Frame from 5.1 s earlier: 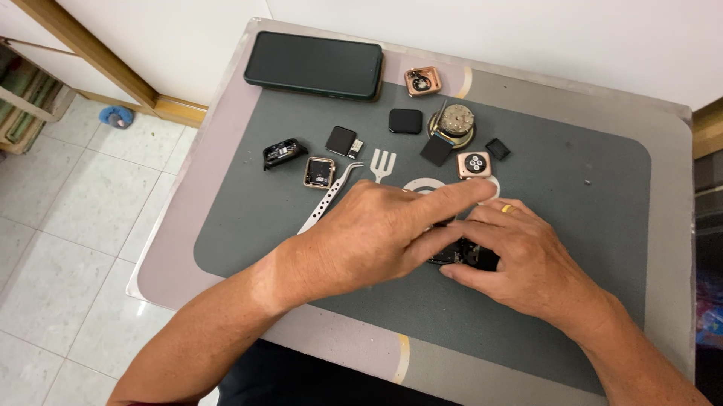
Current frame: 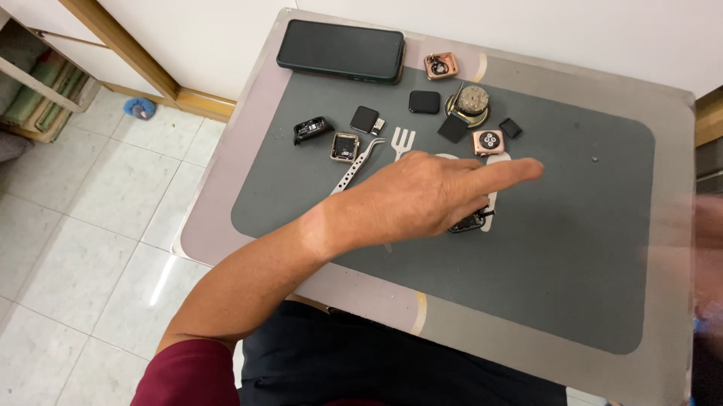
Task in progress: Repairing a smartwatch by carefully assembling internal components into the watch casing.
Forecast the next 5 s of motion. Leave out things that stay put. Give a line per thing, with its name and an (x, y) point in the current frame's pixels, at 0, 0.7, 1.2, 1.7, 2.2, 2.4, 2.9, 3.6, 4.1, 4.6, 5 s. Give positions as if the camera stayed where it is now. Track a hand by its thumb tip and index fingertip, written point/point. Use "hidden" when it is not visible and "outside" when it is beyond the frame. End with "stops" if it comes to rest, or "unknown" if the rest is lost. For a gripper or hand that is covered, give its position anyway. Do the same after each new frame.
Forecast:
left hand: (480, 197)/(530, 170) (460, 205)/(519, 179) (474, 195)/(519, 174) (477, 189)/(509, 163) (472, 186)/(503, 154) (469, 193)/(514, 175) (474, 193)/(509, 176) (481, 192)/(508, 175) (473, 194)/(513, 170) (478, 193)/(513, 169) (475, 190)/(506, 166)

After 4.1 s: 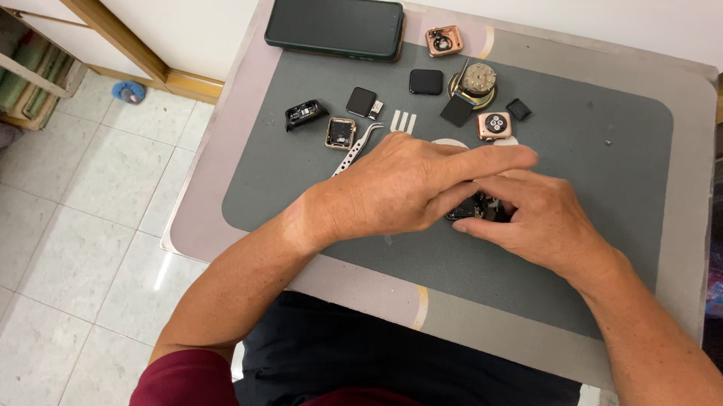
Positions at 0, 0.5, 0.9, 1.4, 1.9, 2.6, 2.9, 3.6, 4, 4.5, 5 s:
left hand: (477, 180)/(521, 154) (482, 178)/(522, 152) (480, 175)/(514, 149) (470, 179)/(516, 162) (478, 185)/(521, 168) (470, 175)/(510, 150) (477, 181)/(516, 161) (476, 181)/(515, 154) (473, 180)/(511, 154) (466, 188)/(513, 150) (465, 178)/(512, 146)
right hand: (462, 224)/(462, 194) (462, 224)/(464, 198) (461, 223)/(464, 194) (466, 224)/(467, 202) (464, 225)/(473, 204) (463, 225)/(464, 195) (463, 225)/(467, 200) (463, 226)/(462, 188) (463, 225)/(462, 192) (463, 226)/(466, 185) (463, 226)/(462, 185)

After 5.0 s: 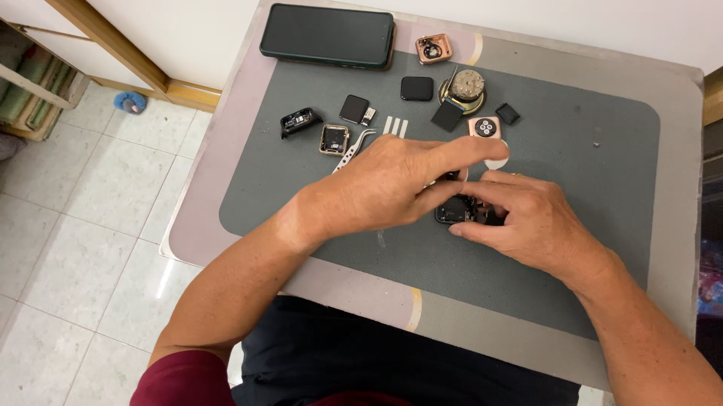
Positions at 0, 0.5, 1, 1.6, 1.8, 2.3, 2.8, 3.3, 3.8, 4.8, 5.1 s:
left hand: (454, 181)/(496, 150) (456, 186)/(505, 157) (465, 186)/(504, 172) (478, 184)/(489, 142) (467, 185)/(506, 170) (455, 184)/(497, 160) (465, 183)/(497, 153) (455, 174)/(491, 139) (452, 181)/(498, 148) (461, 177)/(492, 147) (455, 190)/(505, 172)
right hand: (456, 228)/(454, 189) (456, 229)/(456, 194) (457, 228)/(460, 205) (456, 229)/(450, 195) (460, 228)/(470, 210) (457, 228)/(456, 192) (456, 228)/(457, 197) (455, 228)/(454, 192) (455, 229)/(454, 192) (455, 228)/(455, 198) (457, 228)/(460, 207)

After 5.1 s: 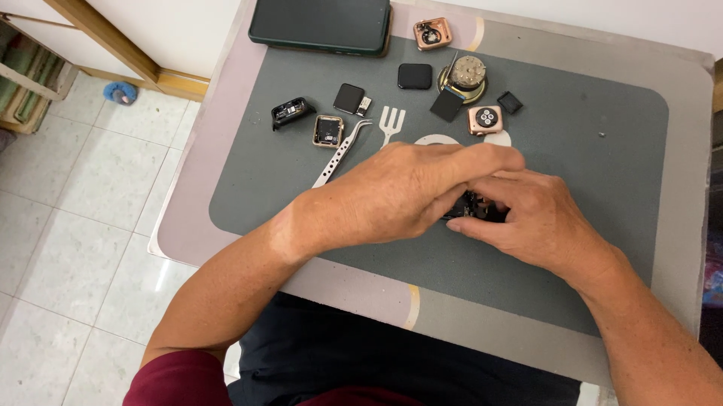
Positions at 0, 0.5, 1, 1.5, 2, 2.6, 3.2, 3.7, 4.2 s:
left hand: (456, 184)/(509, 165) (460, 172)/(493, 141) (457, 176)/(502, 148) (451, 171)/(496, 135) (453, 173)/(502, 152) (462, 173)/(506, 156) (461, 177)/(506, 149) (456, 179)/(506, 137) (465, 179)/(511, 162)
right hand: (457, 222)/(460, 201) (455, 222)/(451, 188) (455, 221)/(454, 185) (455, 222)/(452, 186) (455, 221)/(456, 189) (456, 221)/(457, 193) (458, 222)/(454, 190) (456, 222)/(457, 183) (458, 221)/(461, 202)

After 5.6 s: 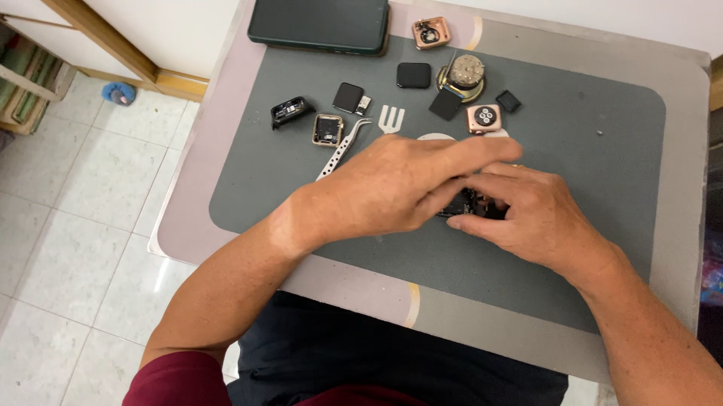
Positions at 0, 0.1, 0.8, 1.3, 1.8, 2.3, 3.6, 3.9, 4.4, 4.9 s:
left hand: (458, 173)/(503, 151) (462, 171)/(501, 143) (462, 174)/(506, 154) (459, 173)/(495, 142) (461, 179)/(510, 163) (459, 171)/(501, 147) (453, 170)/(497, 139) (456, 169)/(497, 137) (456, 165)/(493, 142) (462, 172)/(493, 134)
right hand: (455, 219)/(455, 188) (455, 219)/(455, 184) (456, 220)/(457, 195) (455, 219)/(457, 189) (459, 219)/(467, 200) (455, 220)/(457, 193) (456, 220)/(457, 181) (455, 219)/(454, 183) stops

